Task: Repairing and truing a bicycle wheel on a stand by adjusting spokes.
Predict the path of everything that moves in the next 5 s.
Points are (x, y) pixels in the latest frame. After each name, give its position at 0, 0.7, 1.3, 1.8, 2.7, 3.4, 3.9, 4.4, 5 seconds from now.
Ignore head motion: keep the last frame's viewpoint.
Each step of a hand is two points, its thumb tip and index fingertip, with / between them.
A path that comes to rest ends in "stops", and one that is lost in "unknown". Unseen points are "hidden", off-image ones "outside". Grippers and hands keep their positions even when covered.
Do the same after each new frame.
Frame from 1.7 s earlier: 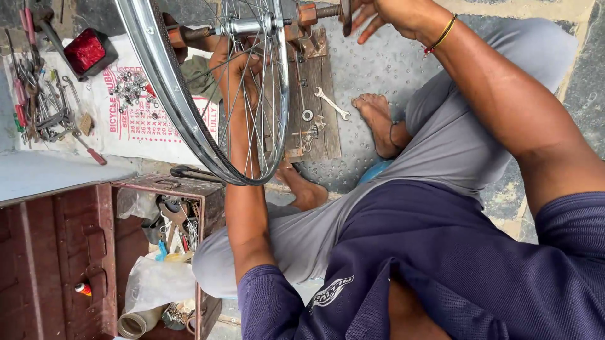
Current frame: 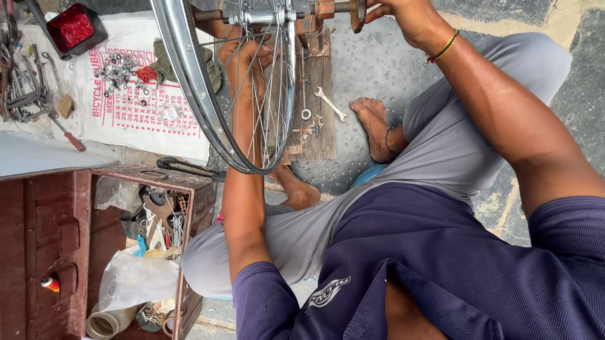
chrome spoked bicycle wheel: (232, 61) (240, 58) (225, 54) (223, 59) (221, 74) (222, 73) (222, 67) stops
rusty clamp screw with knob: (356, 9) (354, 13) (354, 12) (350, 10) (342, 21) (346, 17) (364, 48) (341, 46) (355, 42)
left hand: (260, 47)/(259, 40) (266, 62)/(263, 53) (262, 54)/(257, 46) (253, 44)/(247, 36) (253, 51)/(242, 34) (252, 45)/(247, 40) (179, 48)/(182, 31) outside/(169, 5) outside/(191, 30)
right hand: outside (362, 8)/(352, 9) (363, 7)/(352, 10) (367, 34)/(356, 35) (358, 29)/(353, 33) (359, 41)/(353, 45) (347, 9)/(349, 10) outside outside/(339, 16)

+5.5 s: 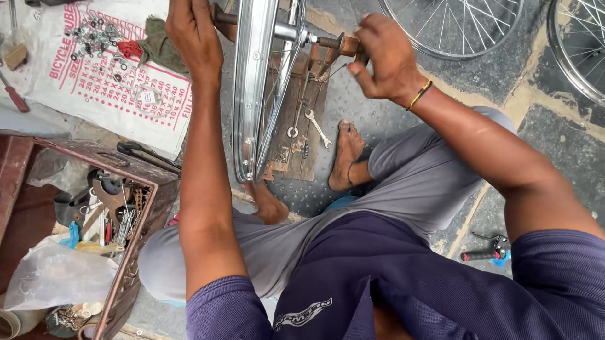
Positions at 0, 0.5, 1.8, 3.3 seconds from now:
chrome spoked bicycle wheel: (268, 52) hidden (280, 58) (280, 58)
rusty clamp screw with knob: (362, 49) (369, 33) stops
left hand: outside/(199, 4) outside/(196, 16) (197, 8)/(199, 23) outside

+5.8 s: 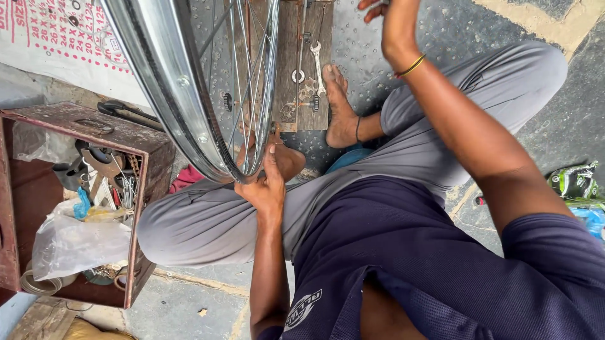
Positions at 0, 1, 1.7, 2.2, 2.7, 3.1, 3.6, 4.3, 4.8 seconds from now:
chrome spoked bicycle wheel: (203, 66) (206, 48) (206, 48) (206, 48) (206, 48) (206, 48) (206, 48) (206, 48) (211, 33)
silver open-ended spanner: (319, 69) (361, 63) (358, 102) (351, 86) (329, 98) (343, 101) (345, 87) (339, 84) (321, 36)
left hand: (269, 146)/(254, 137) (306, 118)/(298, 107) (112, 174)/(87, 153) (224, 10)/outside outside outside (231, 21)/(228, 24) (215, 16)/outside outside
right hand: outside/(363, 10) (358, 62)/(352, 63) (362, 104)/(346, 91) (371, 91)/(362, 84) (354, 105)/(345, 100) (352, 106)/(339, 99) (347, 85)/(331, 76) (335, 81)/(323, 80) (317, 47)/(313, 40)

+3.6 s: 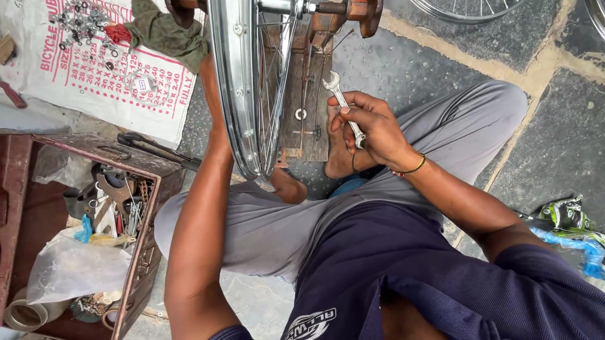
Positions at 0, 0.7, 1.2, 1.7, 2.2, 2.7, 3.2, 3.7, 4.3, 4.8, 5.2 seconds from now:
chrome spoked bicycle wheel: (253, 61) (253, 61) (247, 55) (262, 27) (253, 31) (251, 41) (244, 53) (244, 64) (250, 54) (244, 61) (244, 65)
silver open-ended spanner: (344, 108) (340, 103) (322, 69) (300, 47) (306, 51) (326, 77) (320, 26) (317, 30) (304, 45) (299, 45) (302, 58)
left hand: (249, 57)/(245, 60) (237, 52)/(227, 24) (230, 29)/(232, 21) (235, 16)/(250, 31) (232, 16)/(247, 44) (230, 27)/(246, 51) (228, 29)/(248, 52) (228, 33)/(245, 52) (228, 30)/(246, 59) (227, 34)/(246, 62) (227, 44)/(237, 60)
right hand: (344, 109)/(331, 102) (335, 104)/(325, 104) (318, 79)/(314, 74) (303, 59)/(307, 36) (306, 42)/(299, 38) (329, 96)/(327, 81) (316, 43)/(316, 16) (313, 38)/(302, 22) (305, 60)/(293, 68) (295, 53)/(289, 44) (295, 58)/(292, 60)

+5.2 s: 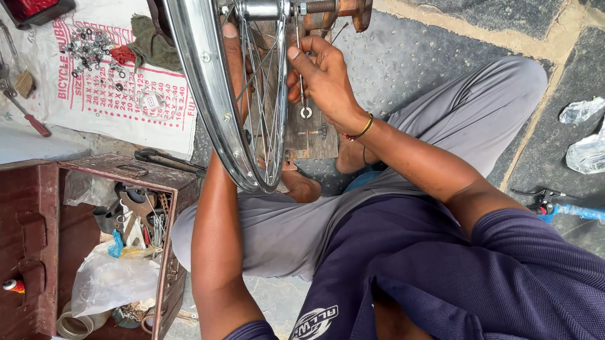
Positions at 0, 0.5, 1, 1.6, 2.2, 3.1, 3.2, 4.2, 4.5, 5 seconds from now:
chrome spoked bicycle wheel: (232, 66) (223, 84) (211, 94) (211, 90) (219, 101) (220, 89) (255, 93) (235, 98) (234, 65) (215, 51)
silver open-ended spanner: (299, 52) (311, 97) (299, 91) (296, 86) stops
round metal spoke key: (306, 112) (306, 112) hidden hidden hidden hidden hidden (278, 133) (242, 129) (205, 96)
left hand: (224, 46)/(236, 60) (198, 94)/(208, 97) (139, 93)/(157, 81) (199, 147)/(213, 135) (278, 147)/(250, 142) (207, 66)/(136, 29) (229, 19)/(198, 44) (264, 181)/(244, 165) (255, 168)/(219, 155) (228, 170)/(153, 139)
right hand: (293, 53)/(290, 55) (314, 104)/(315, 108) (306, 118)/(299, 110) (316, 81)/(323, 90) (278, 115)/(309, 116) (281, 115)/(309, 114) (281, 114)/(308, 114) (282, 151)/(283, 133) (248, 159)/(245, 116) (222, 147)/(191, 113)

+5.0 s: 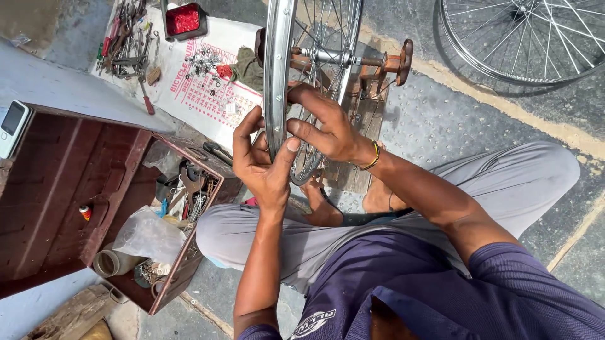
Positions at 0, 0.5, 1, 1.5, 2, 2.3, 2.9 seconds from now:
chrome spoked bicycle wheel: (307, 66) (298, 66) (291, 64) (296, 53) (303, 61) (300, 55) (304, 35)
left hand: (292, 140)/(255, 110) (297, 140)/(267, 114) (296, 135)/(269, 112) (295, 131)/(265, 108) (305, 142)/(269, 118) (298, 130)/(273, 121) (307, 141)/(279, 115)
right hand: (292, 127)/(282, 99) (283, 131)/(295, 118) (275, 128)/(285, 112) (288, 115)/(286, 97) (324, 113)/(338, 93) (303, 101)/(300, 77) (310, 114)/(300, 95)

